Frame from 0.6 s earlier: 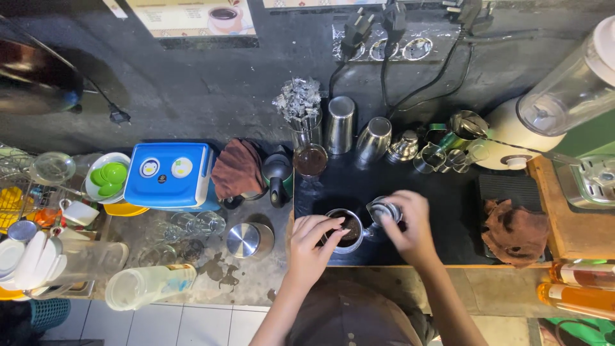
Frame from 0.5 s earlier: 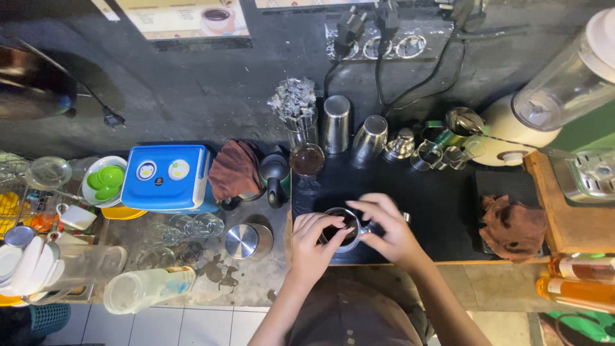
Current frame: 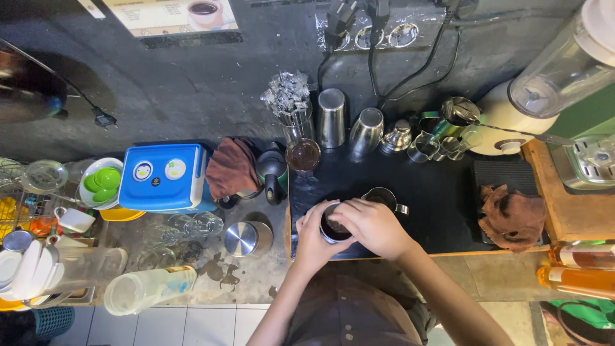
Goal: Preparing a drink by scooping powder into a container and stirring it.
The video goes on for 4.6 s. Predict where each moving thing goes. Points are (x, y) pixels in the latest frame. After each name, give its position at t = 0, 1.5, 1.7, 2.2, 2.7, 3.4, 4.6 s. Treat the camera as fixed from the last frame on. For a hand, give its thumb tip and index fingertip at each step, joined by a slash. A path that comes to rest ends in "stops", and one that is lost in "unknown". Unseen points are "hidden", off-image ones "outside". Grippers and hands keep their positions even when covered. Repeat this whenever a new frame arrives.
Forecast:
right hand: (337, 218)/(338, 214) (354, 199)/(353, 206) (361, 202)/(358, 205) (350, 217)/(352, 219) (352, 219)/(352, 225) (347, 215)/(349, 216) (339, 218)/(338, 216)

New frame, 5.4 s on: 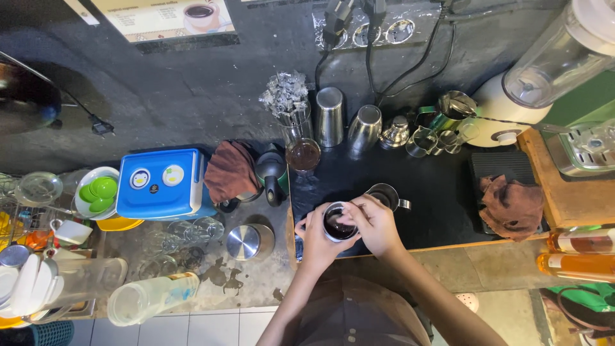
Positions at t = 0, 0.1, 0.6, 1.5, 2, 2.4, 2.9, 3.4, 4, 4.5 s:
right hand: (349, 205)/(347, 211) (357, 206)/(355, 211) (357, 208)/(353, 208) (347, 219)/(346, 217) (343, 197)/(349, 206) (347, 205)/(354, 210) (346, 205)/(345, 207) (347, 213)/(347, 212) (370, 197)/(360, 210) (365, 210)/(355, 205)

